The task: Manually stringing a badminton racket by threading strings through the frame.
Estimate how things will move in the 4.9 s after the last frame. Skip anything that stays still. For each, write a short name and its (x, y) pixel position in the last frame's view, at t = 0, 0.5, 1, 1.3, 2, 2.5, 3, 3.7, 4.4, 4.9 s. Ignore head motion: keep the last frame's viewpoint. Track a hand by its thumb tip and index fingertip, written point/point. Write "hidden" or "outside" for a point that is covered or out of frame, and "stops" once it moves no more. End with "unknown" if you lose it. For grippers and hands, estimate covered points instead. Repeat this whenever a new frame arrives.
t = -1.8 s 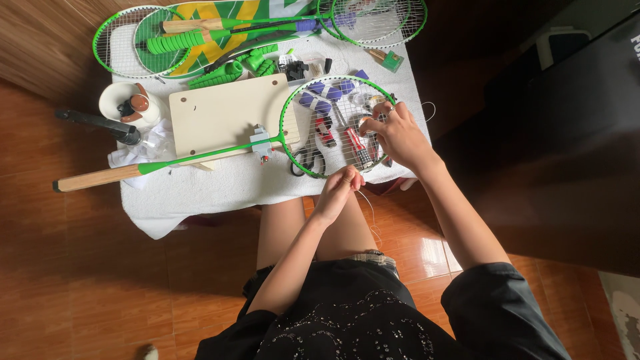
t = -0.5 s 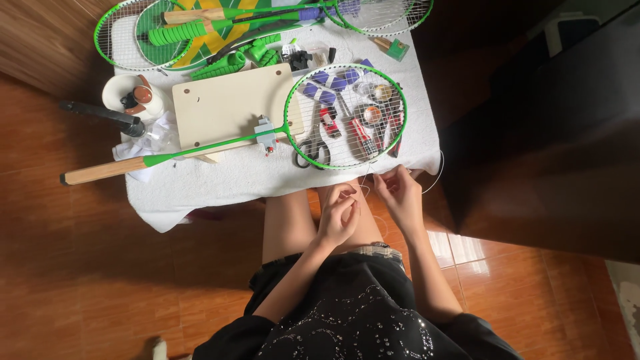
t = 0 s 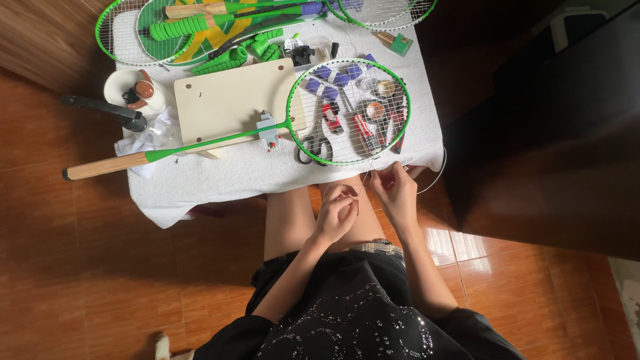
left hand: (356, 204)/(355, 208) (349, 190)/(355, 192) (353, 166)/(363, 156) (355, 162)/(364, 154) (353, 165)/(359, 155) (350, 166)/(359, 153) (349, 165)/(359, 158) (344, 166)/(359, 154) (345, 166)/(360, 155) (349, 163)/(363, 150)
right hand: (372, 173)/(383, 178) (373, 175)/(383, 179) (368, 171)/(378, 174) (367, 169)/(376, 170) (370, 166)/(367, 153) (371, 166)/(372, 150) (372, 166)/(367, 152) (375, 170)/(376, 154) (373, 165)/(367, 151) (380, 175)/(387, 167)

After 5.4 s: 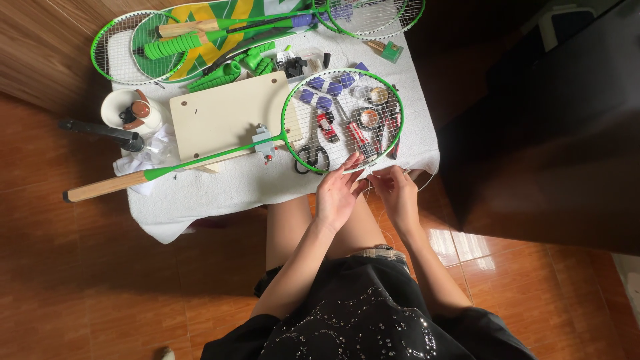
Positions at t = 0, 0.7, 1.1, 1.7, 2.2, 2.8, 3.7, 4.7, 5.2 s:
left hand: (340, 168)/(355, 154) (330, 165)/(341, 152) (333, 165)/(343, 152) (333, 171)/(342, 153) (335, 166)/(340, 148) (323, 156)/(335, 141) stops
right hand: (372, 179)/(378, 174) (354, 156)/(355, 145) (349, 149)/(349, 138) (352, 160)/(349, 149) (346, 150)/(341, 139) (345, 142)/(347, 133) (344, 144)/(344, 138) (339, 140)/(339, 130) (344, 144)/(338, 134)

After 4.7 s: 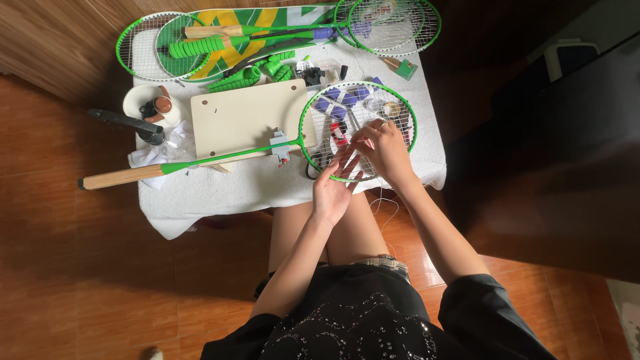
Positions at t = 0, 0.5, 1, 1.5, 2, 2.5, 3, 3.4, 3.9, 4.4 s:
left hand: (334, 163)/(344, 147) (336, 163)/(346, 146) (336, 164)/(344, 146) (341, 160)/(347, 141) (327, 166)/(348, 147) (321, 151)/(361, 142) (325, 151)/(358, 145) (327, 154)/(355, 146) (315, 153)/(342, 142) (313, 150)/(345, 140)
right hand: (353, 148)/(354, 138) (357, 152)/(352, 142) (360, 152)/(354, 140) (350, 141)/(345, 134) (360, 118)/(357, 113) (372, 117)/(373, 113) (359, 138)/(361, 131) (357, 141)/(360, 134) (355, 143)/(352, 135) (347, 137)/(343, 127)

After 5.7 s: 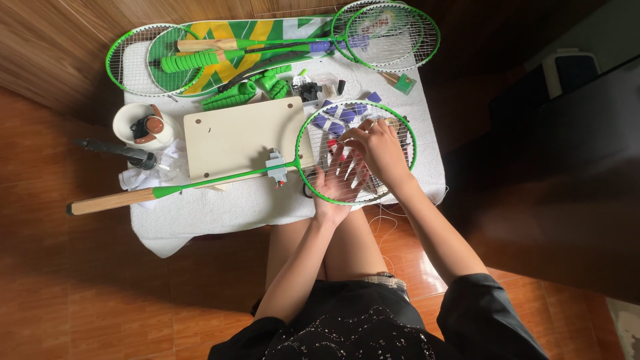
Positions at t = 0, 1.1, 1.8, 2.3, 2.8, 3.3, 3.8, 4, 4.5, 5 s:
left hand: (316, 163)/(342, 147) (318, 160)/(339, 146) (318, 161)/(339, 147) (317, 161)/(338, 147) (320, 155)/(335, 143) (320, 154)/(336, 141) (319, 152)/(332, 139) (320, 154)/(333, 139) (314, 151)/(335, 137) (317, 146)/(340, 132)
right hand: (350, 144)/(345, 137) (350, 148)/(350, 138) (347, 148)/(344, 142) (347, 151)/(345, 144) (344, 140)/(343, 133) (340, 127)/(341, 123) (342, 139)/(344, 133) (345, 139)/(344, 135) (336, 135)/(334, 127) (345, 125)/(352, 117)

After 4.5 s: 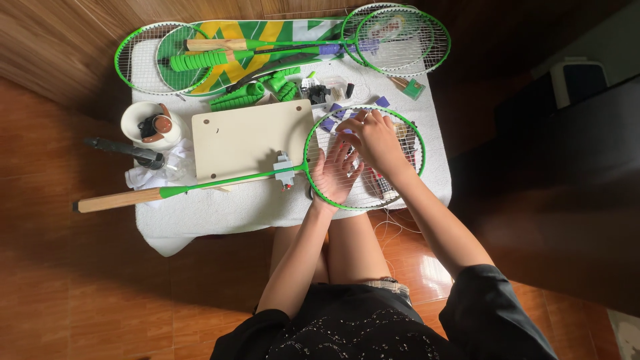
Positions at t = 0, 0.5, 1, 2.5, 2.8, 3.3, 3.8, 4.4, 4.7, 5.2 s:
left hand: (320, 151)/(341, 137) (323, 147)/(346, 133) (325, 145)/(347, 129) (331, 128)/(357, 120) (332, 127)/(360, 118) (334, 128)/(360, 119) (337, 127)/(359, 116) (336, 127)/(357, 117) (336, 128)/(359, 119) (330, 128)/(355, 120)
right hand: (343, 136)/(341, 128) (352, 126)/(359, 118) (353, 134)/(354, 125) (366, 113)/(365, 107) (365, 117)/(369, 111) (364, 122)/(363, 114) (363, 123)/(361, 112) (364, 121)/(363, 112) (365, 123)/(362, 113) (359, 115)/(360, 101)

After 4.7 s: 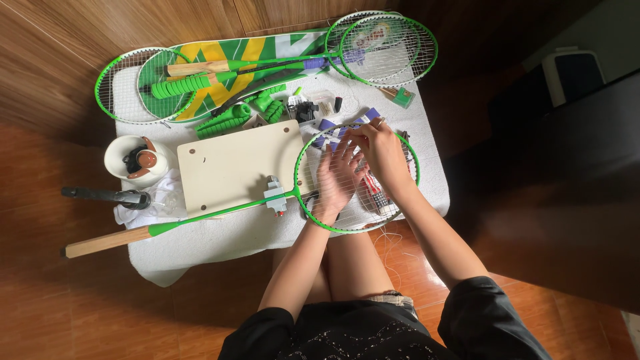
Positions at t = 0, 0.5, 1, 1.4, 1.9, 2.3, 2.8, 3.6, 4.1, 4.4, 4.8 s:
white racket string: (385, 232) (384, 233) (384, 232) (385, 233) (386, 230) (400, 98) (362, 167) (420, 98) (363, 168) (372, 111) (424, 111)
left hand: (327, 147)/(350, 135) (320, 147)/(347, 135) (319, 147)/(350, 135) (317, 143)/(350, 130) (323, 158)/(353, 147) (316, 221)/(337, 219) (261, 183)/(273, 171) (298, 163)/(297, 143) stops
right hand: (356, 141)/(352, 131) (349, 133)/(349, 119) (347, 129)/(352, 115) (348, 120)/(353, 114) (373, 85)/(376, 86) (494, 24)/(487, 32) (338, 128)/(336, 124) (535, 77)/(550, 79) (351, 126)/(351, 120) (404, 102)/(406, 96) (512, 111)/(525, 113)

